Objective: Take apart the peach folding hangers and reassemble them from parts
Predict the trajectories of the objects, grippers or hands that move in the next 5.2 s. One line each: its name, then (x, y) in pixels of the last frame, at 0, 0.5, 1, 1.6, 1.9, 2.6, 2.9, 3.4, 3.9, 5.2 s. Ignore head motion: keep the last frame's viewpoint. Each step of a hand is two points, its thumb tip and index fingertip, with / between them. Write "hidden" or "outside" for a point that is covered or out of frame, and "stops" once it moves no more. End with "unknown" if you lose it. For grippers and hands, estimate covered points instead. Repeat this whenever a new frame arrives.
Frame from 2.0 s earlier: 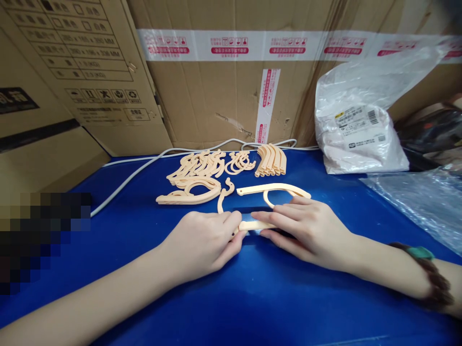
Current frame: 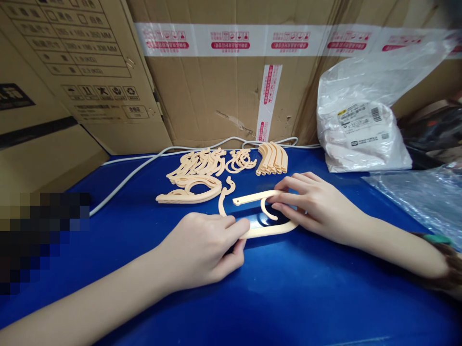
peach folding hanger: (270, 213) (276, 224) (277, 221) (280, 224) (279, 227) (279, 230) (279, 230) (279, 230) (277, 235) (245, 249)
left hand: (239, 239)/(236, 243) (233, 261)/(242, 261) (235, 238)/(250, 236) (234, 236)/(257, 238) (237, 236)/(259, 241) (241, 238)/(258, 239) (258, 254)/(260, 238) (258, 272)/(260, 245) (253, 241)/(257, 235) (241, 234)/(240, 230)
right hand: (276, 207)/(270, 207) (276, 206)/(268, 204) (277, 203)/(269, 203) (284, 200)/(269, 197) (285, 200)/(271, 198) (283, 203)/(271, 199) (283, 203)/(271, 200) (281, 202)/(269, 198) (277, 224)/(280, 227) (272, 269)/(256, 257)

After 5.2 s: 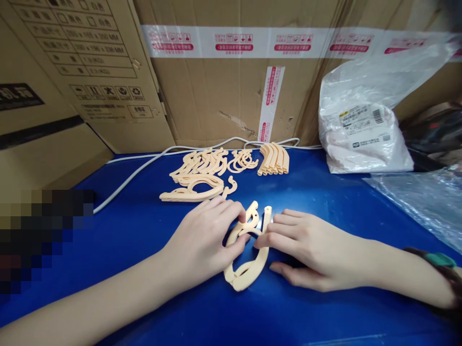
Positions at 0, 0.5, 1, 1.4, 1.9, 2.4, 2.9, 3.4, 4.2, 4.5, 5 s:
peach folding hanger: (248, 246) (248, 245) (246, 248) (245, 246) (241, 236) (235, 224) (234, 221) (233, 220) (236, 221) (237, 220) (239, 214)
peach curved hanger clip: (230, 188) (230, 188) (230, 188) (233, 188) (268, 196) (275, 192) (289, 221) (301, 222) (299, 209) (291, 211) (286, 211)
left hand: (243, 231)/(243, 228) (248, 227)/(248, 227) (243, 229)/(250, 230) (243, 230)/(249, 229) (240, 219)/(242, 221) (234, 208)/(231, 210) (228, 204)/(226, 207) (227, 202)/(222, 208) (252, 250)/(251, 244) (251, 246)/(254, 243) (257, 236)/(255, 232)
right hand: (274, 266)/(258, 254) (272, 262)/(259, 253) (251, 197)/(241, 193) (243, 190)/(238, 189) (286, 200)/(282, 200) (289, 195)/(293, 198) (288, 205)/(292, 208) (290, 210)/(286, 213) (300, 213)/(286, 211) (293, 207)/(282, 209) (287, 218)/(272, 209)

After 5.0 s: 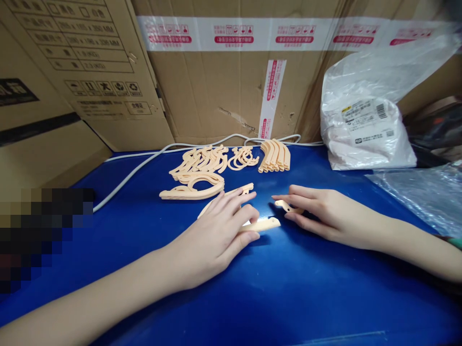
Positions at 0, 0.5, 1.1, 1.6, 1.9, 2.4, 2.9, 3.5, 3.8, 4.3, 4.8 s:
peach folding hanger: (240, 211) (239, 212) (239, 213) (240, 216) (240, 216) (241, 217) (243, 219) (245, 220) stops
peach curved hanger clip: (289, 209) (288, 217) (288, 220) (285, 223) (287, 226) (288, 229) (291, 232) (293, 235) (293, 235) (295, 239) (295, 239)
left hand: (258, 234)/(256, 230) (258, 234)/(256, 229) (259, 235)/(256, 231) (259, 236)/(255, 238) (258, 237)/(256, 237) (259, 239)/(258, 238) (259, 240)/(256, 240) (262, 244)/(258, 244) (261, 246)/(260, 242) (262, 249)/(251, 243) (261, 251)/(251, 244)
right hand: (289, 215)/(273, 206) (290, 222)/(279, 227) (283, 228)/(279, 237) (283, 230)/(269, 226) (285, 231)/(269, 219) (287, 233)/(273, 218) (287, 234)/(296, 238) (280, 240)/(300, 243) (280, 239)/(300, 244) (282, 244)/(303, 247) (283, 245)/(304, 248)

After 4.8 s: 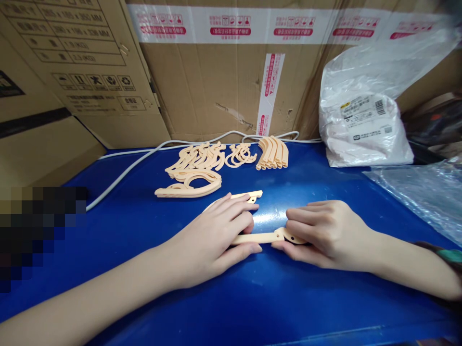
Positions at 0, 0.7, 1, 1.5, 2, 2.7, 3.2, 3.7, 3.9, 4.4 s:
peach folding hanger: (243, 219) (242, 220) (244, 226) (246, 227) (246, 227) (247, 234) (247, 230) (252, 223) (256, 227) (257, 227)
peach curved hanger clip: (292, 236) (296, 240) (307, 248) (300, 244) (296, 223) (258, 240) (255, 237) (252, 235) (264, 233) (266, 231)
left hand: (258, 249)/(248, 242) (260, 249)/(250, 241) (240, 223)/(250, 220) (243, 218)/(250, 212) (243, 217)/(250, 213) (246, 219)/(251, 214) (245, 220)/(251, 214) (240, 212)/(253, 211) (229, 213)/(254, 210) (234, 211)/(252, 208)
right hand: (281, 243)/(301, 245) (280, 244)/(301, 246) (291, 260)/(313, 257) (287, 287)/(298, 252) (289, 252)/(297, 224) (282, 293)/(265, 260) (289, 267)/(261, 264) (288, 238)/(267, 241) (289, 223)/(270, 228) (281, 225)/(274, 217)

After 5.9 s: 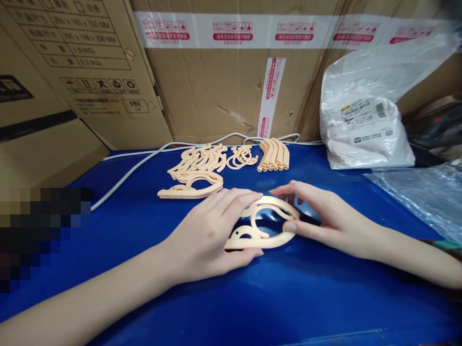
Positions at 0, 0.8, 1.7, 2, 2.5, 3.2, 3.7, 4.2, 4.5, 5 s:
peach folding hanger: (263, 223) (265, 218) (195, 171) (194, 179) stops
left hand: (259, 250)/(262, 200) (261, 252)/(259, 195) (192, 184)/(194, 151) (190, 191)/(191, 159) (189, 192)/(192, 162) stops
right hand: (282, 227)/(272, 201) (283, 211)/(293, 222) (284, 226)/(268, 204) (283, 228)/(269, 207) stops

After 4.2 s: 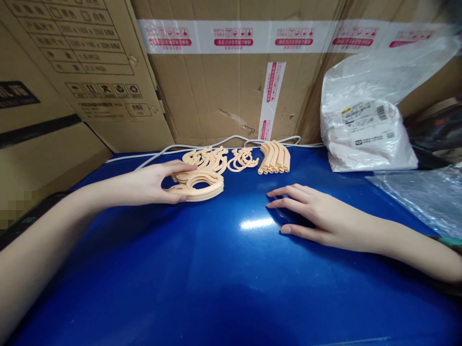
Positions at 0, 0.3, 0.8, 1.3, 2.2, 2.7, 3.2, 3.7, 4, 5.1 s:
peach hanger hook: hidden hidden hidden hidden (247, 160) (247, 160) (245, 158) (243, 155) (251, 185) (253, 212)
left hand: (190, 198)/(196, 166) (190, 197)/(196, 166) (190, 198)/(195, 166) (196, 198)/(199, 158) (244, 233)/(251, 206) (244, 233)/(251, 206) unknown
right hand: (285, 232)/(268, 211) (285, 232)/(267, 211) (284, 232)/(268, 211) (284, 232)/(269, 211) (281, 229)/(267, 203) (253, 173)/(255, 171) (243, 163)/(246, 166) (245, 152)/(245, 157) (268, 187)/(272, 193) (289, 168)/(283, 162)

